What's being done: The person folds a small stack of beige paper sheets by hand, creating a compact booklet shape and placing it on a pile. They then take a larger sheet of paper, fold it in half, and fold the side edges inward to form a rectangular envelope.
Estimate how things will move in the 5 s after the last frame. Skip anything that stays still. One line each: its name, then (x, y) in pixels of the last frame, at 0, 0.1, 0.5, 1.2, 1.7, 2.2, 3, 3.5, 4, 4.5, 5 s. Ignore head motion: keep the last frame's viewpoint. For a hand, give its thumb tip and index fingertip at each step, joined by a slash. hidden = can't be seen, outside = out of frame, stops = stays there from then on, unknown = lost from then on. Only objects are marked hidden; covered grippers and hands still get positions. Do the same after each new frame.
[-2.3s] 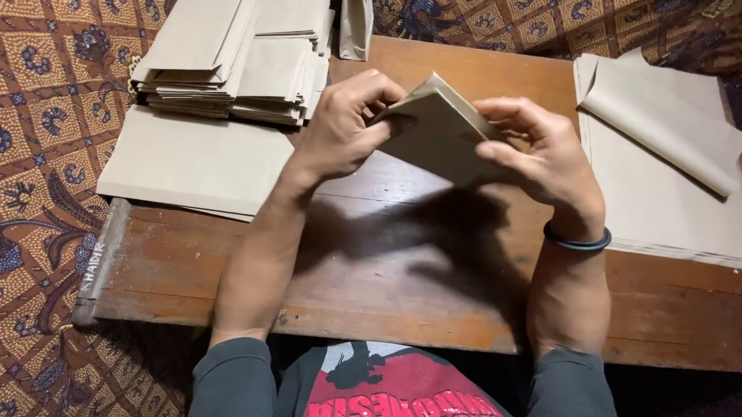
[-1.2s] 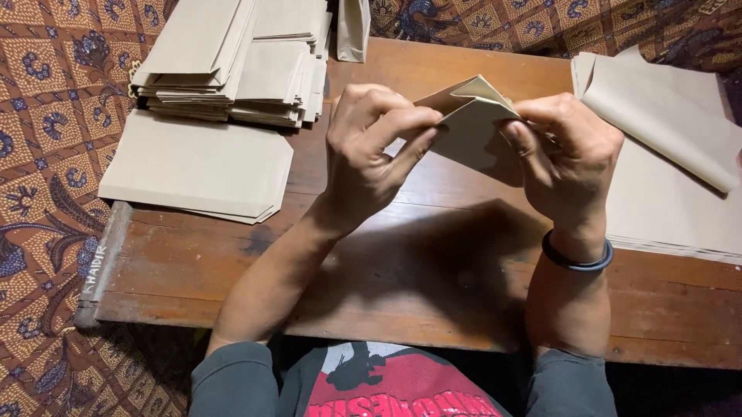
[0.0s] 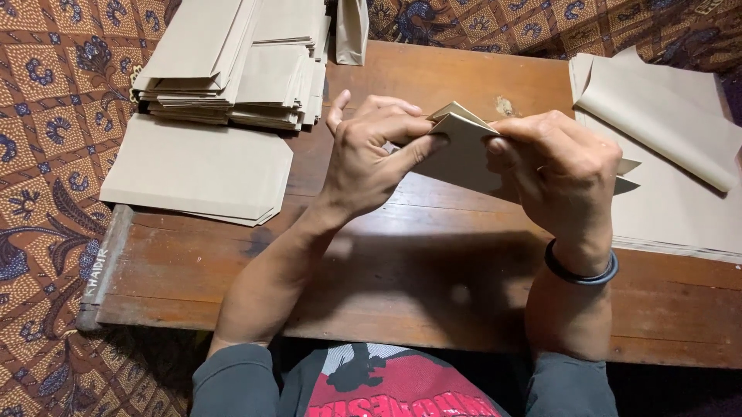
folded beige paper bag: (478, 160) (478, 160) (470, 170) (466, 195) (463, 190) (465, 201) (474, 199) (474, 199) (467, 201) stops
left hand: (440, 143)/(438, 133) (439, 142)/(439, 137) (436, 150)/(439, 149) (429, 162)/(436, 149) (430, 158)/(441, 143) (434, 153)/(429, 147) (461, 188)/(454, 147) (454, 164)/(454, 149) (433, 147)/(439, 130) (441, 155)/(445, 138) (437, 147)/(436, 111)
right hand: (493, 136)/(496, 130) (494, 133)/(496, 131) (501, 145)/(500, 141) (483, 170)/(484, 155) (473, 187)/(469, 175) (471, 179)/(470, 169) (474, 175)/(465, 150) (479, 170)/(464, 155) (458, 179)/(455, 158) (466, 169)/(466, 135) (454, 179)/(454, 148)

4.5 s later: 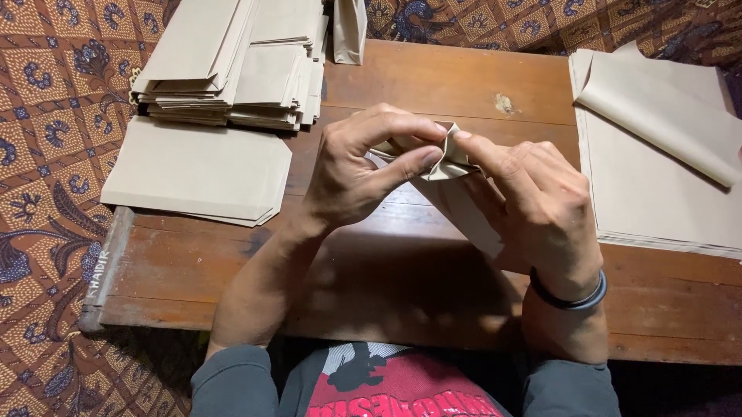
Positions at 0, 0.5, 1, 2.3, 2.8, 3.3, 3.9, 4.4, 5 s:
left hand: (437, 155)/(441, 137) (433, 146)/(432, 110) (433, 154)/(440, 136) (431, 185)/(446, 153) (422, 167)/(417, 125) (442, 175)/(431, 146) (442, 193)/(445, 129) (440, 179)/(437, 157) (432, 161)/(426, 164)
right hand: (463, 168)/(463, 134) (451, 178)/(450, 147) (447, 186)/(443, 153) (453, 186)/(463, 171) (465, 173)/(477, 160) (456, 179)/(469, 164) (453, 188)/(466, 173) (462, 181)/(469, 175) (471, 177)/(473, 176)

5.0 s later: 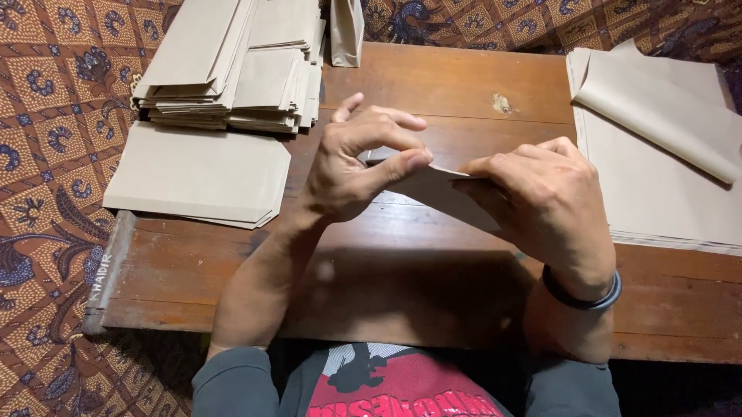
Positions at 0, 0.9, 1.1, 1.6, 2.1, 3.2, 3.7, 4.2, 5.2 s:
folded beige paper bag: (458, 197) (465, 186) (459, 187) (461, 198) (435, 142) (456, 213) (458, 221) (458, 217) (455, 195)
left hand: (426, 161)/(420, 164) (432, 153)/(426, 155) (421, 140)/(416, 143) (421, 180)/(431, 181) (389, 120)/(397, 111) (405, 178)/(419, 151) (409, 196)/(418, 166) (417, 172)/(400, 148) (447, 171)/(429, 139)
right hand: (466, 176)/(468, 175) (471, 164)/(485, 162) (465, 160)/(475, 151) (458, 155)/(445, 143) (459, 133)/(468, 116) (475, 176)/(475, 167) (471, 187)/(459, 175) (481, 180)/(447, 184) (452, 177)/(448, 152)

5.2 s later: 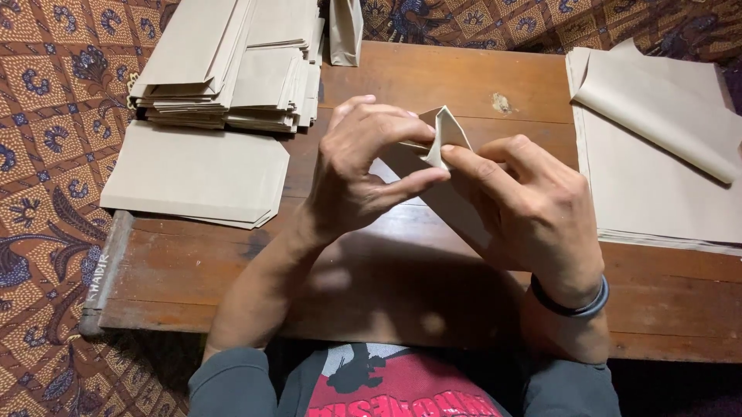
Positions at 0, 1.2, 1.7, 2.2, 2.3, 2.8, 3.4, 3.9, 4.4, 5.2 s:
folded beige paper bag: (454, 195) (459, 206) (459, 207) (459, 207) (457, 207) (455, 206) (452, 211) (449, 211) (448, 211) (465, 207)
left hand: (447, 171)/(428, 139) (450, 182)/(446, 147) (443, 170)/(435, 152) (447, 172)/(449, 148) (448, 170)/(442, 144) (442, 175)/(431, 136) (440, 182)/(436, 150) (434, 185)/(423, 152) (437, 185)/(425, 140) (445, 176)/(436, 163)
right hand: (452, 177)/(447, 152) (466, 171)/(447, 155) (470, 174)/(447, 155) (468, 171)/(446, 153) (466, 173)/(450, 155) (462, 171)/(459, 163) (461, 177)/(453, 168) (454, 185)/(455, 171) (455, 186)/(460, 175) (463, 167)/(469, 166)

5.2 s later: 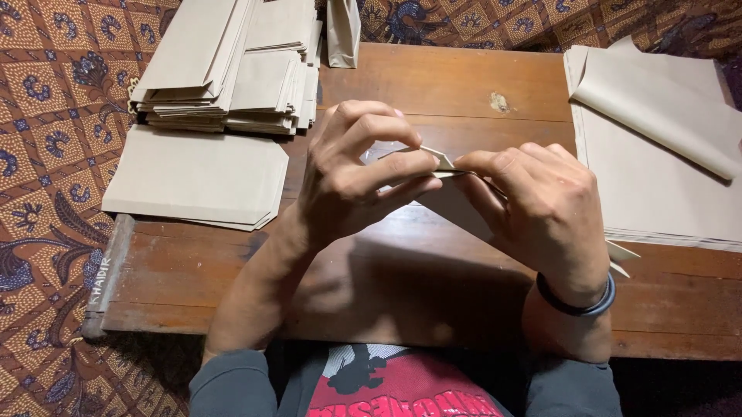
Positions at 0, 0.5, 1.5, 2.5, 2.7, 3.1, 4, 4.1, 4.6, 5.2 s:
left hand: (441, 176)/(432, 163) (430, 175)/(431, 162) (427, 170)/(425, 157) (439, 175)/(444, 165) (424, 157)/(434, 166) (433, 179)/(425, 161) (429, 182)/(422, 168) (430, 185)/(421, 170) (429, 185)/(411, 139) (420, 169)/(419, 152)
right hand: (460, 166)/(465, 165) (459, 172)/(462, 172) (463, 168)/(471, 168) (455, 165)/(460, 169) (457, 166)/(460, 170) (456, 170)/(461, 176) (459, 176)/(460, 181) (458, 175)/(463, 183) (458, 172)/(463, 181) (461, 179)/(450, 164)

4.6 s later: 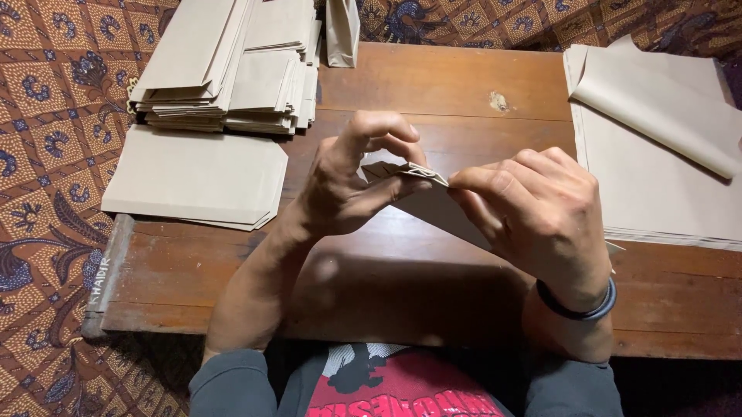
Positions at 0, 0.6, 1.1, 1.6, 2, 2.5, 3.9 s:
left hand: (427, 185)/(408, 139) (417, 169)/(416, 152) (416, 168)/(414, 159) (424, 179)/(408, 116) (428, 185)/(419, 139) (426, 188)/(431, 162) (432, 180)/(431, 169)
right hand: (456, 172)/(461, 180) (458, 179)/(447, 163) (454, 182)/(442, 168) (459, 182)/(447, 168) (457, 182)/(439, 169) (467, 178)/(442, 171) (461, 185)/(459, 174)

